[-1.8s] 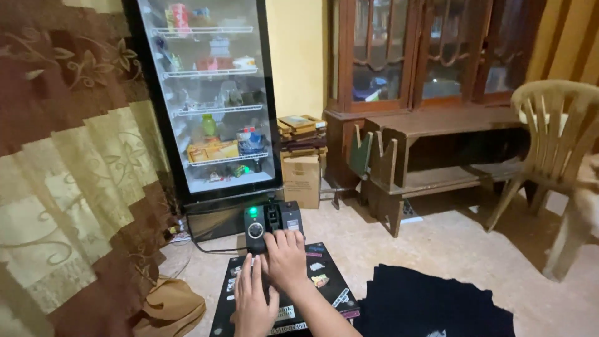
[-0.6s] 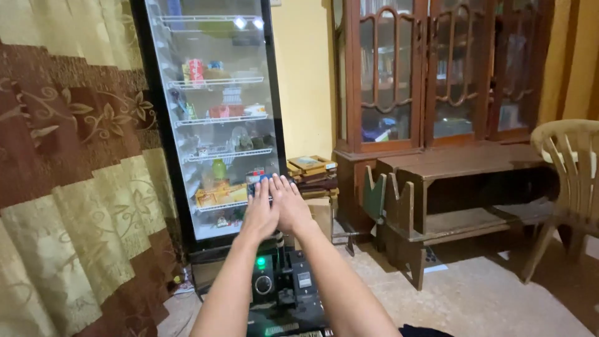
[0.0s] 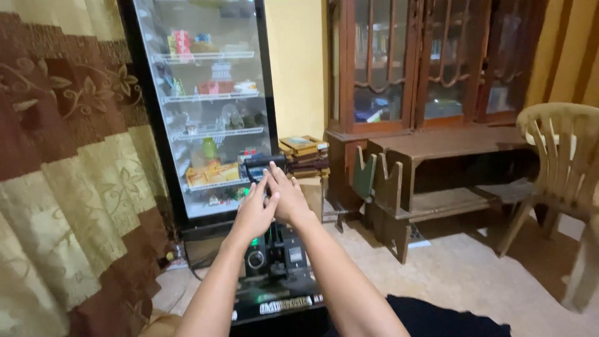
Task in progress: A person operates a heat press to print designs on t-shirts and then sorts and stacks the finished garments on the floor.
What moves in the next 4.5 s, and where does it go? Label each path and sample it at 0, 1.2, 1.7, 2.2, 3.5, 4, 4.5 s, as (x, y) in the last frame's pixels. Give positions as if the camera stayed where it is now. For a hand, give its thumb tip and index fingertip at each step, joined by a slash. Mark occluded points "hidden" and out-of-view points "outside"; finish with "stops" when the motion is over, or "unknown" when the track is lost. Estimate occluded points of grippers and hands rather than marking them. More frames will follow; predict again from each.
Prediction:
left hand: (281, 194)/(268, 179) outside outside outside outside outside outside
right hand: (267, 200)/(265, 172) outside outside outside outside outside outside

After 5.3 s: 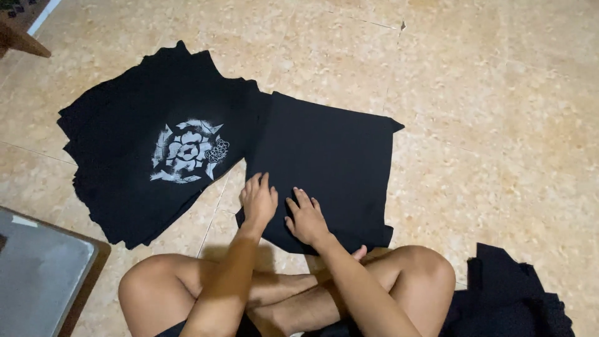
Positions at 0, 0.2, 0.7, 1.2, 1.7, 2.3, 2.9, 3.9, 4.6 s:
plain black cover cloth: (323, 172) (321, 175) (325, 174) (328, 173) (329, 172) (331, 179) (332, 180) (342, 201) (337, 198)
left hand: (271, 188)/(265, 174) (277, 167)/(271, 152) (273, 124)/(265, 108) (273, 118)/(275, 116) (289, 123)/(290, 116) (300, 154)/(291, 147) (322, 182)/(323, 183) (329, 198)/(329, 184) (303, 190)/(304, 183)
right hand: (287, 219)/(288, 201) (290, 214)/(292, 198) (287, 213)/(291, 194) (285, 206)/(291, 194) (295, 193)/(296, 193) (313, 186)/(309, 189) (309, 138)/(323, 128) (368, 177)/(375, 171) (327, 191)/(323, 171)

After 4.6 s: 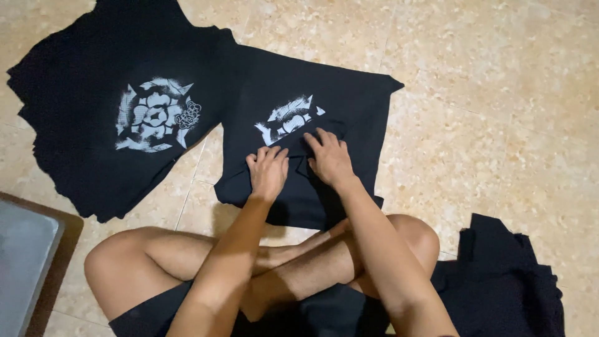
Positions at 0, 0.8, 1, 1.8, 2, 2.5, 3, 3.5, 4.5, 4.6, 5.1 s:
plain black cover cloth: (323, 168) (320, 185) (321, 187) (325, 191) (324, 191) (294, 181) (511, 166) (467, 189) stops
left hand: (286, 159)/(287, 151) (298, 168)/(292, 159) (302, 174)/(298, 166) (303, 184)/(304, 182) (302, 182)/(304, 184) (250, 144)/(256, 146) (292, 180)/(294, 179) (277, 173)/(254, 153) (271, 175)/(253, 151) (270, 175)/(253, 150) (264, 162)/(254, 143)
right hand: (312, 160)/(308, 138) (320, 170)/(318, 165) (323, 174)/(324, 174) (319, 177)/(325, 183) (321, 159)/(325, 164) (305, 165)/(300, 159) (585, 161)/(573, 180) (335, 162)/(340, 151) (335, 143)/(343, 124) (323, 145)/(329, 123) (345, 135)/(354, 117)

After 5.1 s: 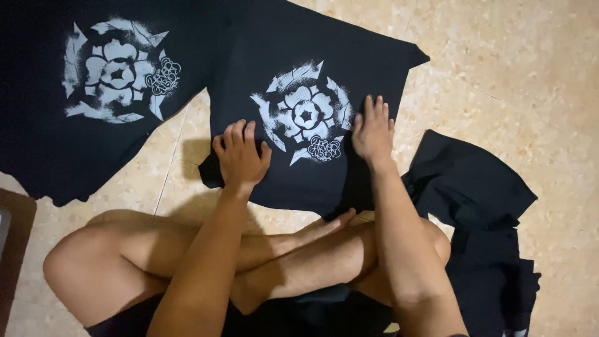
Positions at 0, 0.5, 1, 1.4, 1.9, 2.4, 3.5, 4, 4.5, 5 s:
left hand: (261, 144)/(251, 122) (261, 142)/(252, 122) (261, 143)/(251, 123) (261, 144)/(251, 125) (261, 144)/(252, 125) (263, 145)/(253, 124) (271, 150)/(265, 124) stops
right hand: (357, 117)/(370, 96) (325, 128)/(323, 113) (306, 139)/(314, 111) (303, 143)/(312, 115) (358, 111)/(387, 81) (344, 116)/(361, 91) (358, 123)/(375, 102) (357, 123)/(375, 102) (356, 123)/(374, 102) (357, 122)/(369, 100)

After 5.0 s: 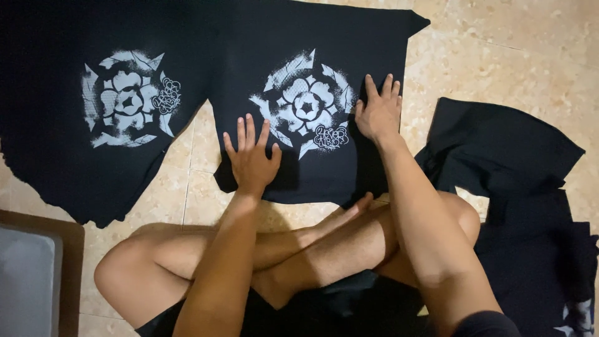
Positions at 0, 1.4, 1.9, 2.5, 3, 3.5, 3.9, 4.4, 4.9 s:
right hand: (359, 103)/(369, 78) (359, 104)/(369, 78) (359, 104)/(369, 78) (359, 104)/(369, 78) (359, 104)/(369, 79) (359, 104)/(368, 80) (360, 102)/(370, 77) (360, 102)/(370, 77) (359, 103)/(369, 96)

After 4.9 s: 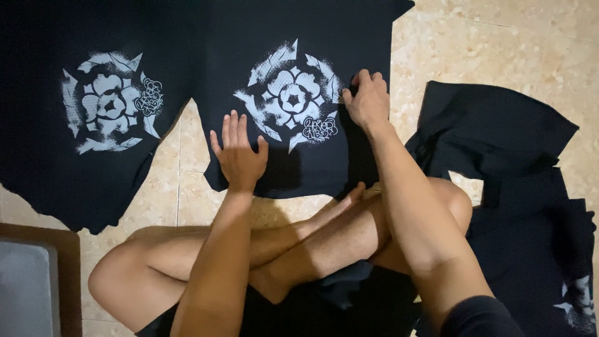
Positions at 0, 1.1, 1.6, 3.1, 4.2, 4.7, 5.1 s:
right hand: (345, 92)/(355, 85) (346, 91)/(355, 84) (346, 90)/(355, 83) (314, 105)/(319, 94) (299, 111)/(310, 82) (285, 123)/(293, 93) (281, 132)/(284, 99)

